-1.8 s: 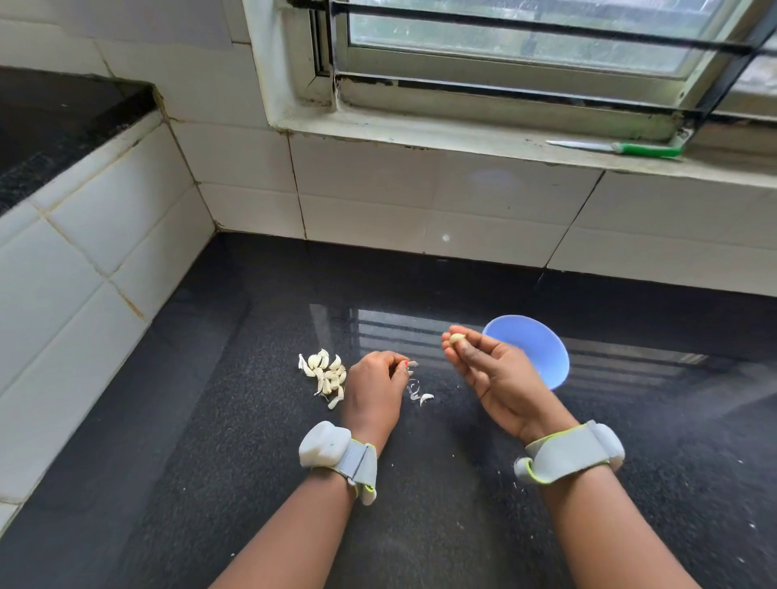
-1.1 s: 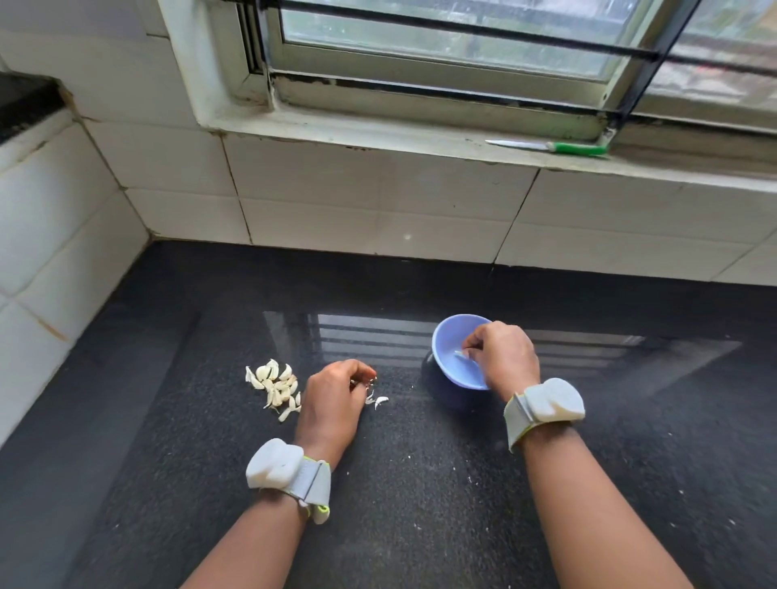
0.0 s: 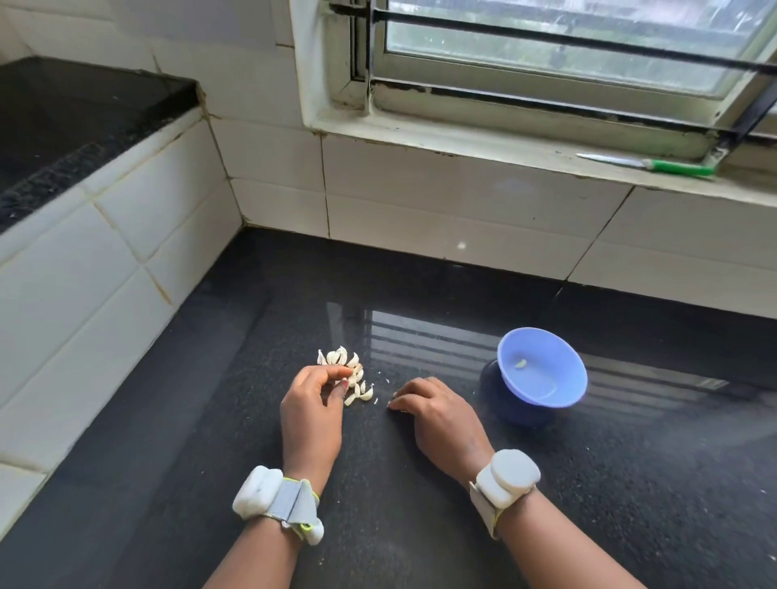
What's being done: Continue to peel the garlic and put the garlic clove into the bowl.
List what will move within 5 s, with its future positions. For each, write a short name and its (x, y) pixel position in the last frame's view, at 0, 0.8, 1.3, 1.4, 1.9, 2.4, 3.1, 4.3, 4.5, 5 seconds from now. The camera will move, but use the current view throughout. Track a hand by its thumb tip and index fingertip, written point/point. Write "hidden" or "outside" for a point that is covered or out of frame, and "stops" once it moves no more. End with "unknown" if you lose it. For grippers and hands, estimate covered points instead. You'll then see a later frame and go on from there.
garlic clove: (350, 376) (389, 380) (405, 366) (406, 366) (413, 365) (416, 368) (416, 364) (403, 363) (410, 364) (415, 367)
left hand: (344, 387)/(352, 374) (359, 386)/(364, 369) (403, 367)/(403, 359) (407, 366)/(407, 358) (412, 370)/(412, 355) (410, 367)/(413, 363) (414, 365)/(417, 358) (401, 370)/(405, 361) (410, 369)/(416, 366) (412, 371)/(418, 371)
right hand: (415, 406)/(392, 406) (395, 376)/(392, 371) (410, 370)/(405, 362) (412, 369)/(406, 361) (415, 362)/(409, 369) (417, 366)/(410, 376) (418, 361)/(414, 367) (422, 369)/(421, 363) (414, 367)/(409, 354) (418, 367)/(413, 360)

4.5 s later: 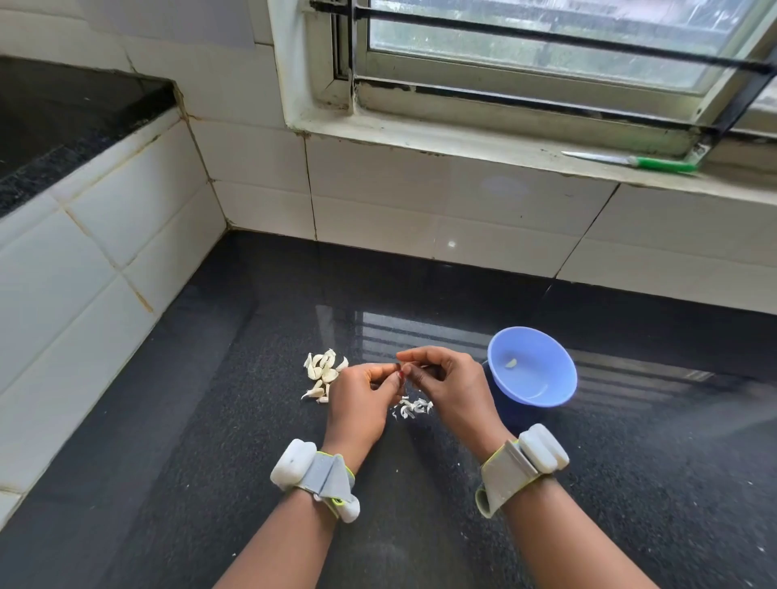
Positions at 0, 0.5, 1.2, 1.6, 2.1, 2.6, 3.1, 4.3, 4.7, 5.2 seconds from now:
garlic clove: (401, 367) (405, 370) (411, 369) (424, 363) (424, 362) (418, 365) (416, 365) (425, 363) (419, 365) (413, 369)
left hand: (401, 372)/(406, 369) (403, 374)/(409, 374) (413, 368)/(417, 374) (402, 369)/(409, 368) (415, 363)/(415, 365) (415, 363)/(417, 366) (414, 363)/(416, 364) (413, 365)/(410, 375) (416, 364)/(418, 361) (410, 368)/(412, 366)
right hand: (404, 370)/(400, 357) (408, 370)/(403, 363) (419, 367)/(412, 361) (426, 363)/(418, 354) (422, 369)/(423, 356) (414, 372)/(415, 360) (418, 370)/(416, 357) (421, 370)/(420, 353) (418, 369)/(419, 359) (413, 375)/(412, 364)

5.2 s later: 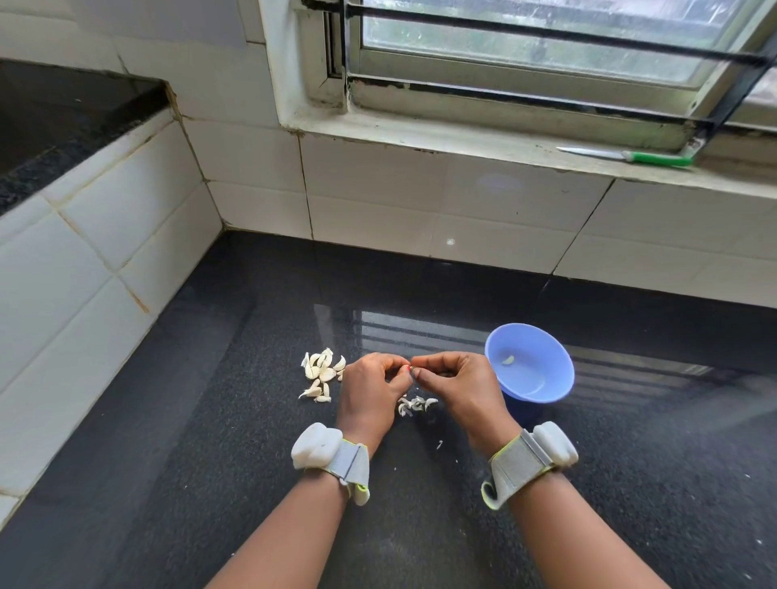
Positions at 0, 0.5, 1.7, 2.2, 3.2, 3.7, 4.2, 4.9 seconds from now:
right hand: (410, 373)/(409, 362) (419, 370)/(409, 356) (413, 369)/(413, 359) (413, 373)/(411, 358) (425, 363)/(417, 355) (415, 363)/(415, 355) stops

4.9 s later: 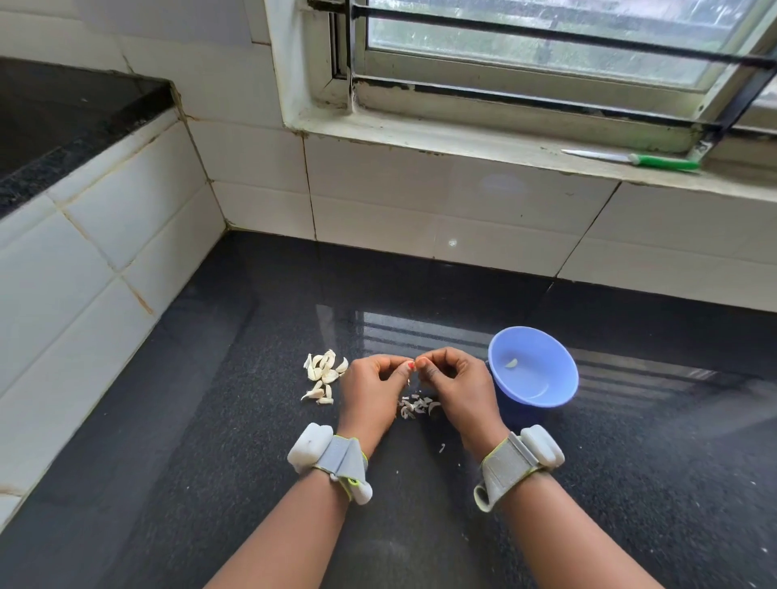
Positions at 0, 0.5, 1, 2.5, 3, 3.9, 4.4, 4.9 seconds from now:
right hand: (418, 362)/(417, 366) (415, 371)/(413, 357) (415, 373)/(413, 359) (426, 367)/(423, 355) (418, 370)/(417, 357) (409, 368)/(407, 356) (417, 360)/(408, 352) (421, 364)/(413, 351)

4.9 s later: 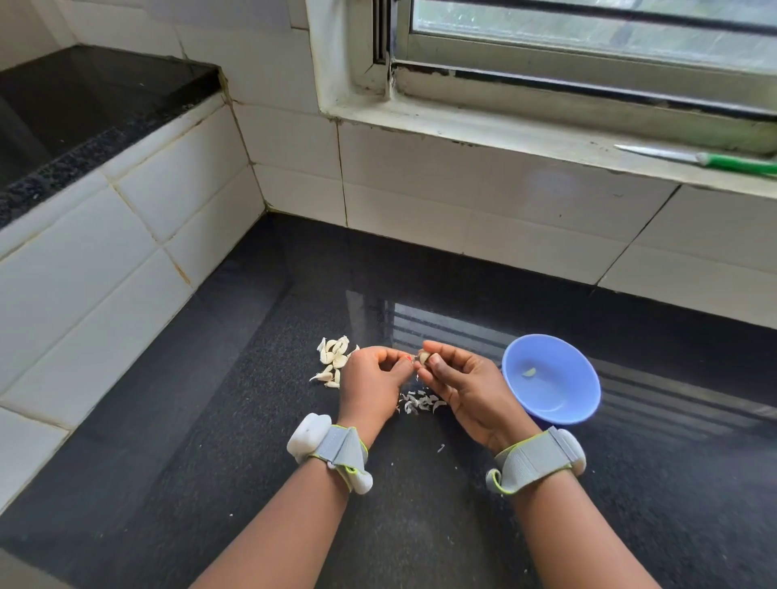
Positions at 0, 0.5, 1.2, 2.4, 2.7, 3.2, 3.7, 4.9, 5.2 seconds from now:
left hand: (409, 359)/(413, 361) (417, 359)/(418, 351) (422, 349)/(422, 348) (430, 358)/(430, 351) (431, 357)/(430, 354) (430, 363)/(429, 359) (420, 360)/(421, 360) (424, 351)/(424, 353) (422, 352)/(423, 354)

